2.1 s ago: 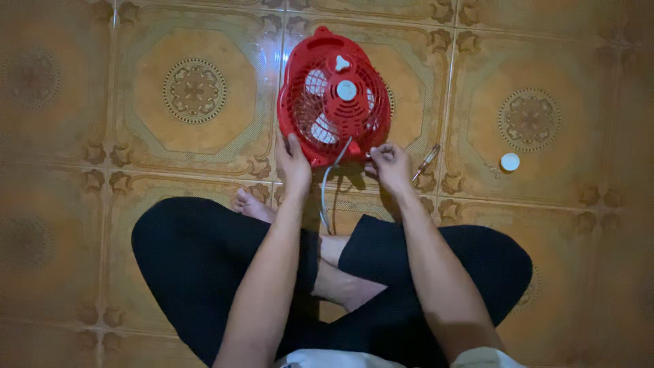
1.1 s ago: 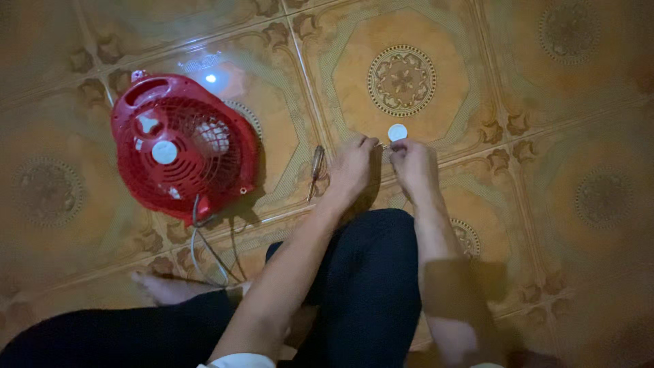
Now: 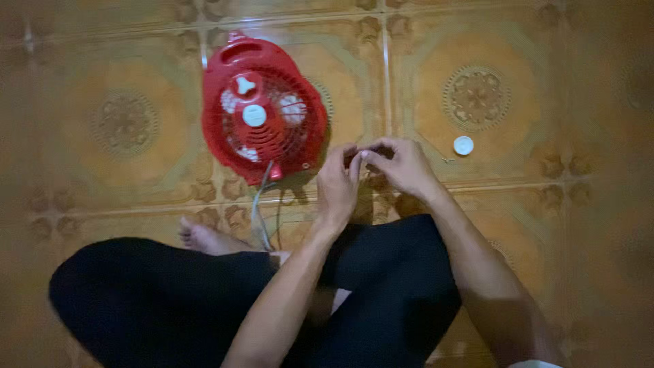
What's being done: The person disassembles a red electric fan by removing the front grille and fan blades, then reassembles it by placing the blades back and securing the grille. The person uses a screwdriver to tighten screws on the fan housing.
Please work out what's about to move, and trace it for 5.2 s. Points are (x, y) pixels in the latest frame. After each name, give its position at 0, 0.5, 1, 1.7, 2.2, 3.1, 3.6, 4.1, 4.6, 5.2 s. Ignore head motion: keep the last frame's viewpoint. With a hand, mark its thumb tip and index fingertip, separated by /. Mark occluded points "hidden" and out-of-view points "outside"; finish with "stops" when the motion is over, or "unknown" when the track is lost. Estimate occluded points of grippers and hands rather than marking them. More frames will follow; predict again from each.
small screwdriver: (368, 157) (368, 157) (368, 157) (368, 157) (368, 157) (342, 145) (301, 154) (291, 163) hidden hidden
small metal screw: (361, 151) (304, 162) (307, 168) (310, 167) (307, 170) hidden hidden hidden hidden hidden
left hand: (359, 155)/(352, 145) (302, 171)/(295, 163) (304, 183)/(299, 170) (307, 181)/(307, 174) (303, 177)/(305, 172) (291, 173)/(276, 170) (298, 177)/(273, 169) (298, 176)/(273, 169) (301, 175)/(278, 170) (305, 178)/(282, 172)
right hand: (365, 154)/(363, 148) (311, 159)/(311, 165) (315, 165)/(312, 163) (314, 167)/(317, 158) (310, 169)/(318, 164) (339, 147)/(354, 128) (299, 159)/(312, 142) (287, 168)/(293, 154) (287, 182)/(283, 174) (297, 175)/(303, 174)

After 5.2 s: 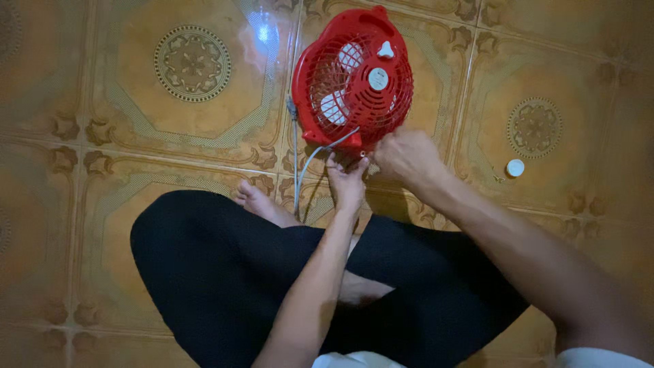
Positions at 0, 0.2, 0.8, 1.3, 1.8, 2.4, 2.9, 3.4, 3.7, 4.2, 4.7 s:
left hand: (365, 160)/(338, 148) (366, 160)/(342, 146) (368, 160)/(345, 149) (369, 160)/(345, 149) (368, 160)/(345, 149) (368, 160)/(347, 149) (366, 161)/(347, 149) (368, 159)/(347, 149) (370, 160)/(351, 150) stops

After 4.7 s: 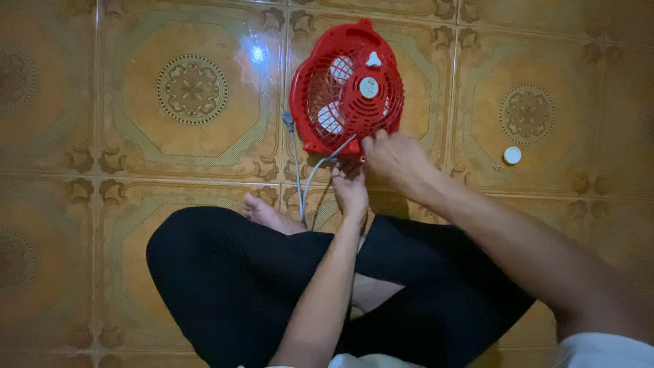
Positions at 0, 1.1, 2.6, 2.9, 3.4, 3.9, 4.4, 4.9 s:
red electric fan: (346, 91) (347, 92) (360, 96) (378, 93) stops
small screwdriver: hidden hidden (479, 162) (527, 162) (515, 161) (516, 158) (440, 155) (409, 149)
small metal screw: hidden hidden hidden hidden (503, 165) (500, 153) (422, 154) (388, 158)
left hand: (363, 167)/(348, 157) (357, 174)/(344, 158) (333, 152)/(311, 138) (417, 172)/(410, 159) (513, 165)/(518, 158) (500, 154)/(498, 150) (431, 157)/(425, 152) (384, 171)/(381, 160)
right hand: (373, 162)/(380, 148) (370, 161)/(376, 161) (473, 163)/(471, 160) (513, 165)/(516, 165) (505, 168)/(507, 167) (503, 155)/(505, 157) (421, 156)/(422, 166) (394, 154)/(391, 156)

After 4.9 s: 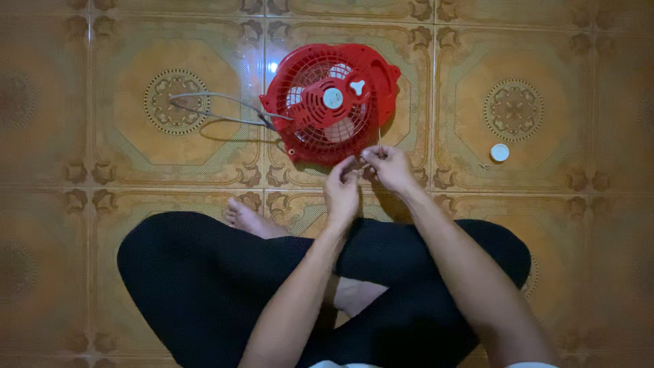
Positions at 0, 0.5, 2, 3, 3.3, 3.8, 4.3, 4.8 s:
small screwdriver: (380, 146) (377, 145) (386, 159) (354, 161) hidden hidden hidden hidden
left hand: (355, 170)/(351, 159) (344, 165)/(345, 166) (339, 161)/(334, 160) (340, 163)/(320, 156) stops
right hand: (365, 152)/(363, 154) (362, 153)/(364, 158) (385, 165)/(379, 151) (362, 166)/(363, 154) (368, 161)/(368, 153) (356, 165)/(354, 155) (352, 160)/(349, 152) (359, 157)/(361, 149)

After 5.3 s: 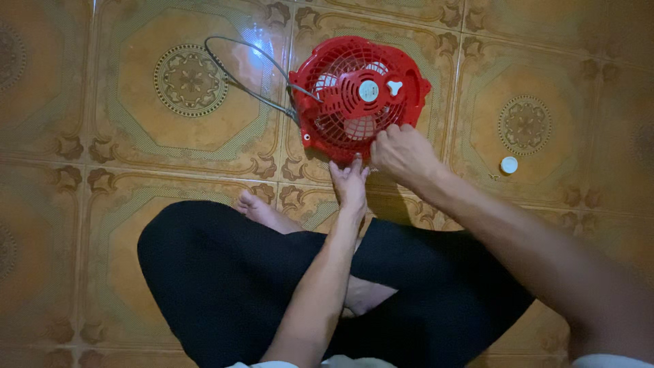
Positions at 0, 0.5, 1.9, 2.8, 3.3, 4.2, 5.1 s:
right hand: (384, 155)/(390, 149) (383, 156)/(387, 154) (387, 161)/(389, 153) (382, 163)/(389, 166) (382, 164)/(389, 169) (373, 165)/(381, 165) (374, 162)/(381, 160)

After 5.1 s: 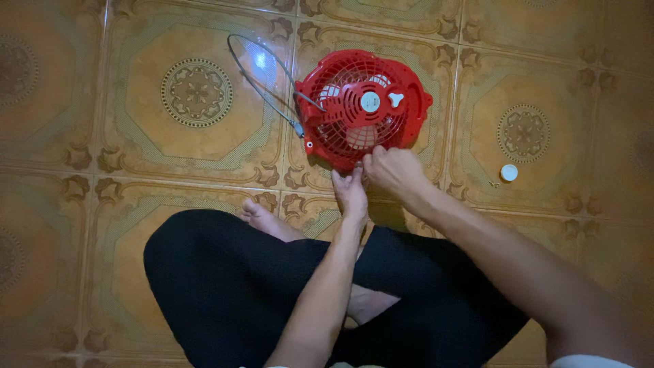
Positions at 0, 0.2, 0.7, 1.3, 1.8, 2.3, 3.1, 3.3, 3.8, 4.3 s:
red electric fan: (362, 109) (361, 109) (362, 109) (376, 105) (406, 93) (406, 93) (406, 93) (406, 93) (379, 99) (371, 95)
small screwdriver: hidden hidden hidden (448, 154) (523, 173) (506, 182) (505, 157) (486, 145) (414, 137) (409, 137)
small metal screw: hidden hidden hidden hidden (497, 180) (494, 179) (494, 156) (469, 146) (404, 146) (399, 148)
left hand: (359, 167)/(341, 158) (357, 167)/(336, 163) (358, 168)/(337, 163) (340, 158)/(318, 153) (435, 180)/(430, 178) (496, 182)/(501, 176) (494, 157)/(493, 153) (454, 152)/(449, 148) (384, 146)/(388, 144) (382, 150)/(378, 151)
right hand: (373, 167)/(380, 164) (376, 168)/(385, 166) (373, 169)/(382, 170) (450, 157)/(454, 157) (511, 177)/(515, 177) (496, 187)/(496, 183) (493, 157)/(487, 165) (473, 144)/(468, 148) (408, 144)/(413, 145) (402, 146)/(406, 147)

